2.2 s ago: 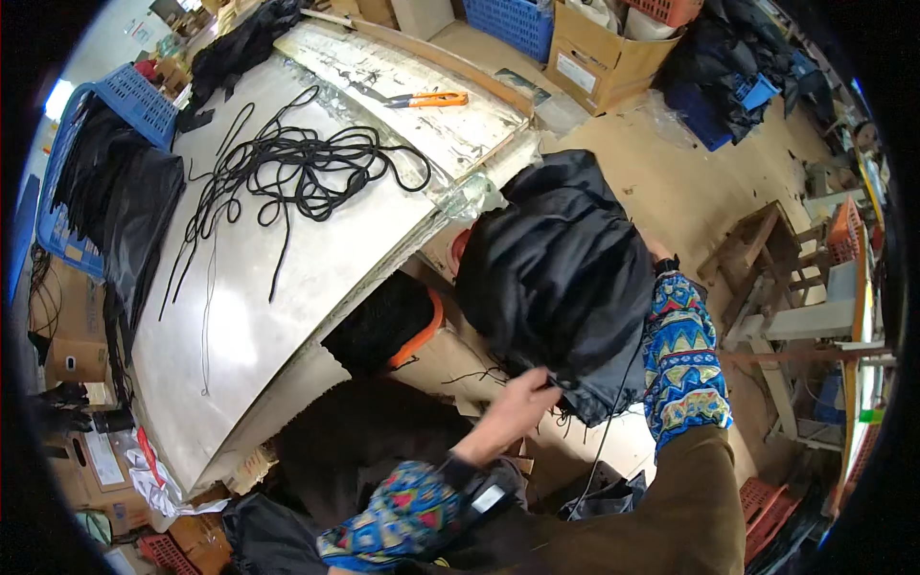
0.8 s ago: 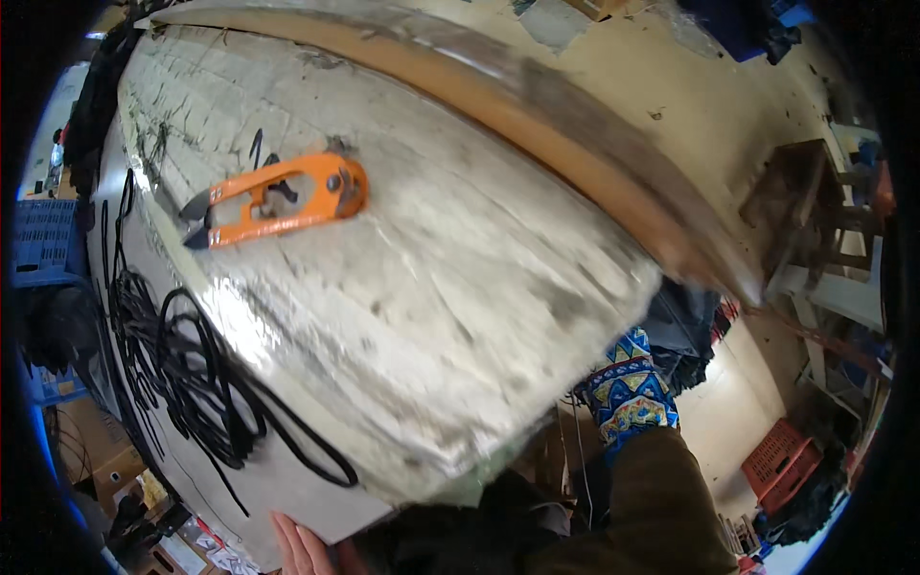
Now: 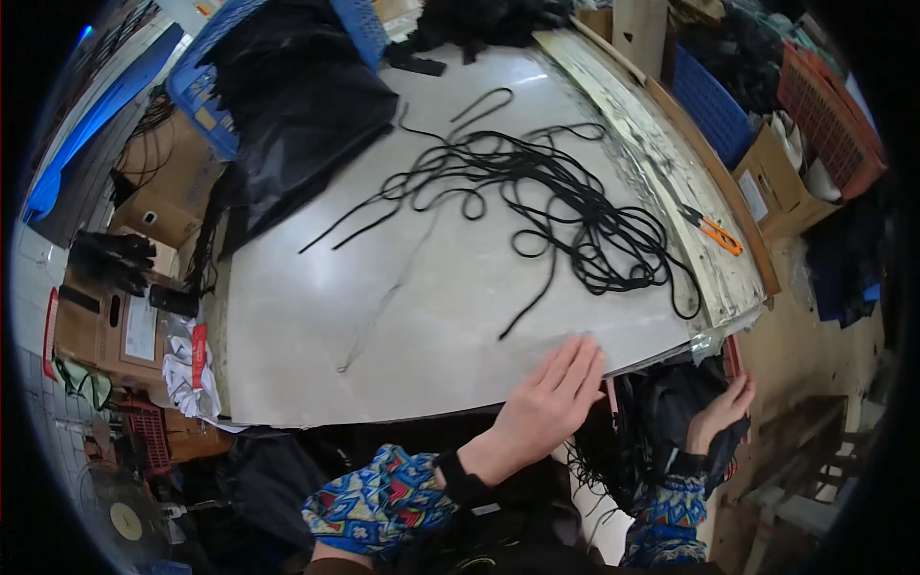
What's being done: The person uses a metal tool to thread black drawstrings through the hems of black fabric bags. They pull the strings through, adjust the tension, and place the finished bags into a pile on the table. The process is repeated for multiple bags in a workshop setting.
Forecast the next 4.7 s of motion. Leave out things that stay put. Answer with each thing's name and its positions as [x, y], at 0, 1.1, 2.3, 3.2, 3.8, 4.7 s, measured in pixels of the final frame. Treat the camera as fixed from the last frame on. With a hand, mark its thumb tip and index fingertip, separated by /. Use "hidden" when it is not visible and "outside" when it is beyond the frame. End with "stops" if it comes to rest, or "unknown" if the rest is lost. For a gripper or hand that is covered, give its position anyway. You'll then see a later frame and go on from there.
metal threading tool: [388, 295] [388, 295] [414, 445] [425, 461] [431, 424] [439, 376]
black fabric bag: [309, 144] [309, 144] [309, 144] [309, 144] [309, 144] [458, 278]
black drawstring: [352, 213] [351, 214] [336, 397] [349, 413] [362, 376] [488, 385]
left hand: [589, 392]/[597, 364] [304, 258]/[300, 252] [344, 458]/[357, 451] [352, 476]/[364, 462] [353, 257]/[352, 257] [316, 445]/[319, 441]

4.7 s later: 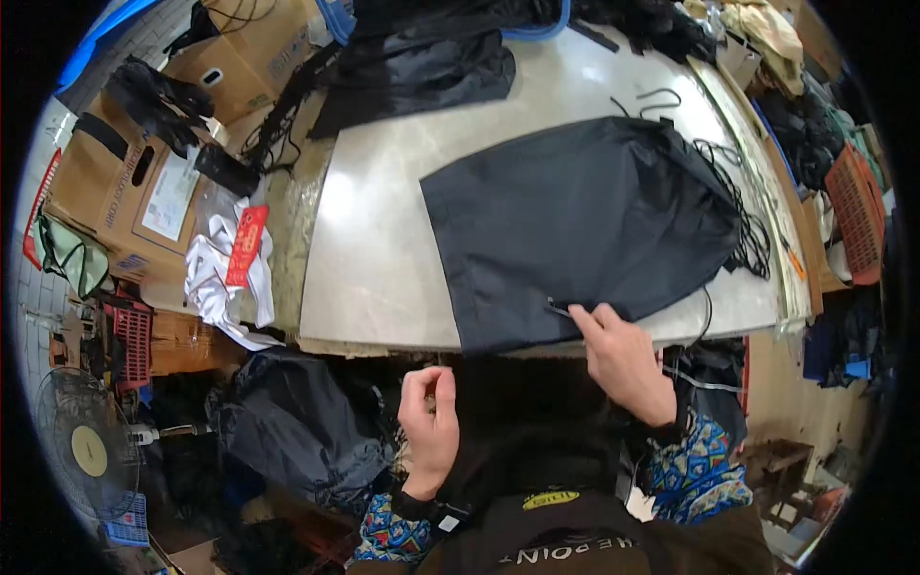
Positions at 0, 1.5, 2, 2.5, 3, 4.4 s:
metal threading tool: [572, 315] [544, 346] [548, 369] [533, 361] [575, 358] hidden
black fabric bag: [575, 230] [525, 209] [514, 209] [513, 206] [537, 208] [518, 201]
black drawstring: [707, 309] [670, 305] [677, 307] [674, 308] [657, 308] [598, 356]
left hand: [448, 377]/[447, 372] [528, 358]/[530, 369] [517, 352]/[523, 355] [516, 352]/[520, 356] [502, 308]/[511, 319] [417, 293]/[428, 272]
right hand: [594, 337]/[579, 310] [550, 371]/[555, 361] [569, 390]/[569, 380] [552, 393]/[549, 366] [586, 391]/[582, 368] [818, 358]/[813, 351]

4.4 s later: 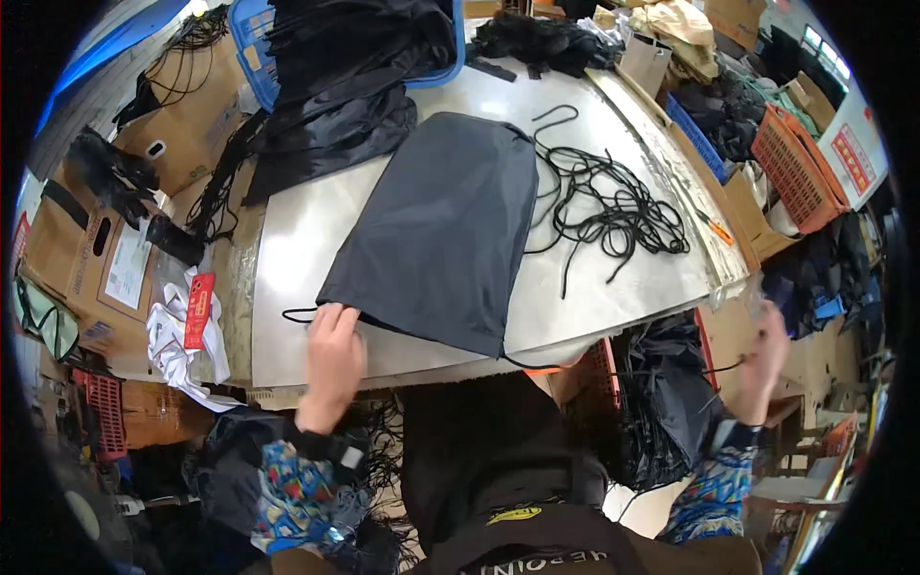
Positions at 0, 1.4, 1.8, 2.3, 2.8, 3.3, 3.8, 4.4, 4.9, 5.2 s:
metal threading tool: hidden [521, 367] [542, 364] [517, 374] [406, 261] [509, 172] [705, 223] [572, 277] [505, 302] [476, 304]
black fabric bag: [443, 237] [447, 241] [404, 222] [408, 240] [471, 215] [524, 173] [509, 225] [510, 229] [482, 204] [446, 196]
black drawstring: [539, 367] [516, 353] [467, 348] [450, 379] [355, 282] [367, 345] [362, 273] [354, 289] [348, 285] [296, 230]
left hand: [350, 332]/[356, 312] [487, 350]/[494, 348] [384, 321]/[395, 328] [366, 302]/[390, 316] [490, 309]/[494, 298] [543, 318]/[534, 320] [453, 283]/[483, 297] [306, 322]/[291, 289] [331, 261]/[328, 234] [377, 275]/[399, 245]
right hand: [768, 312]/[761, 308] [526, 377]/[535, 377] [586, 379]/[582, 359] [561, 387]/[550, 368] [517, 344]/[520, 351] [498, 217]/[494, 230] [737, 242]/[735, 204] [681, 272]/[674, 253] [526, 319]/[524, 310] [510, 311]/[499, 291]

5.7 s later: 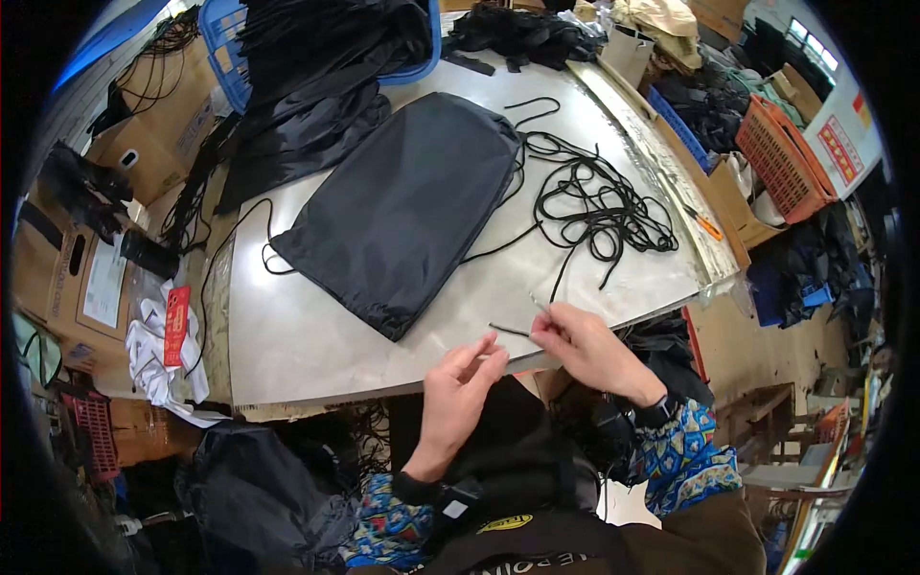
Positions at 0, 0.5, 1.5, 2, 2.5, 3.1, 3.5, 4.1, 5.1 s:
metal threading tool: [546, 312] [538, 362] [501, 406] [497, 406] [496, 414] [501, 420] [475, 380] [438, 322] [500, 366]
black fabric bag: [402, 213] [402, 213] [402, 213] [402, 213] [402, 213] [402, 213] [402, 213] [442, 203] [441, 226]
black drawstring: [558, 280] [431, 387] [505, 309] [504, 311] [506, 311] [504, 313] [545, 316] [556, 309] [572, 302]
left hand: [498, 355]/[496, 340] [346, 540]/[357, 551] [464, 413]/[468, 403] [461, 415]/[458, 403] [460, 423]/[458, 412] [445, 388]/[452, 389] [492, 375]/[486, 370] [429, 325]/[428, 334] [460, 337]/[459, 348]
right hand: [539, 337]/[544, 332] [547, 382]/[524, 375] [529, 421]/[517, 408] [524, 420]/[513, 404] [524, 426]/[511, 411] [528, 431]/[516, 417] [616, 420]/[598, 443] [451, 344]/[458, 344] [507, 374]/[517, 375]

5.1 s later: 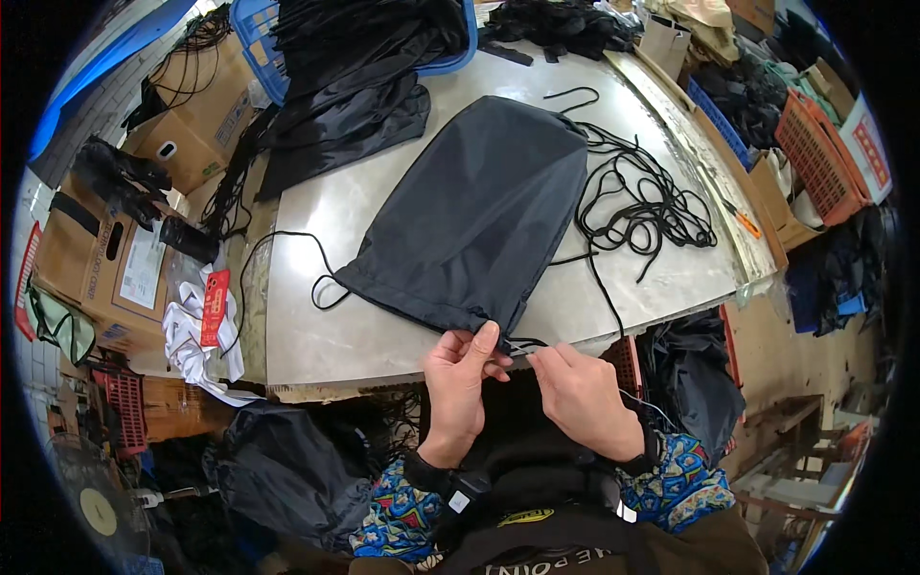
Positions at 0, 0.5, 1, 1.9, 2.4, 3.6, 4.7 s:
metal threading tool: [529, 356] [573, 344] [448, 287] [519, 290] [563, 291] [536, 383] [543, 383]
black fabric bag: [474, 216] [444, 215] [502, 230] [560, 203] [481, 228] [454, 232] [431, 258]
black drawstring: [325, 266] [325, 266] [325, 266] [325, 266] [325, 266] [325, 266] [293, 344]
black drawstring: [604, 295] [554, 336] [351, 243] [771, 258] [499, 377] hidden hidden
left hand: [489, 326]/[489, 337] [494, 315]/[492, 331] [534, 335]/[540, 344] [443, 293]/[444, 289] [462, 321]/[458, 290] [463, 352]/[468, 368] [449, 335]/[464, 351]
right hand: [535, 365]/[546, 366] [607, 354]/[599, 341] [570, 347]/[570, 341] unknown

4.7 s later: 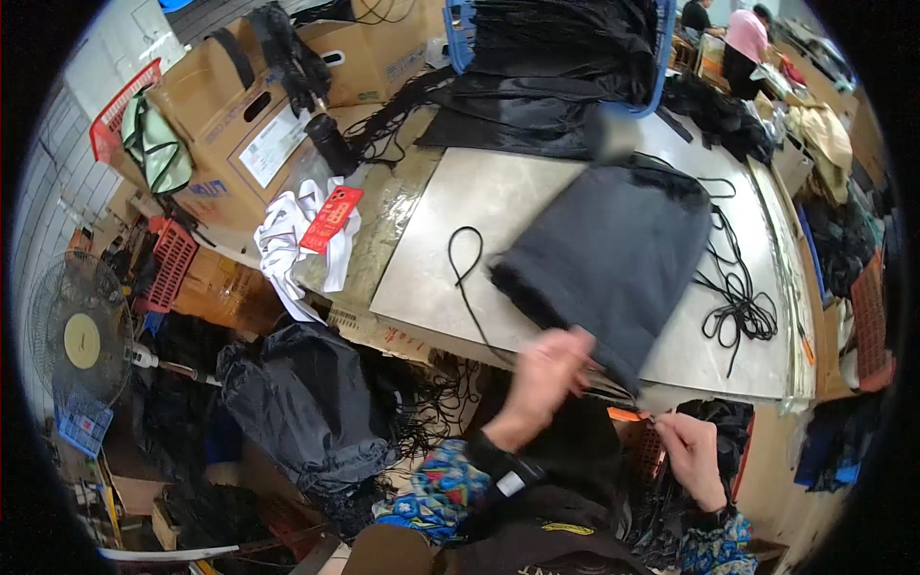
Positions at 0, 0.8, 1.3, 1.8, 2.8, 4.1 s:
metal threading tool: [632, 408] [700, 220] [812, 321] [855, 388] hidden [573, 329]
black fabric bag: [607, 266] [751, 290] [678, 272] [722, 276] [485, 210] [438, 210]
black drawstring: [463, 280] [588, 327] [762, 384] [653, 374] [589, 301] [516, 325]
left hand: [585, 335]/[588, 355] [648, 391]/[640, 384] [552, 315]/[543, 312] [585, 271]/[603, 241] [380, 265]/[381, 260] [348, 302]/[346, 294]
right hand: [662, 425]/[661, 423] [722, 246]/[723, 215] unknown

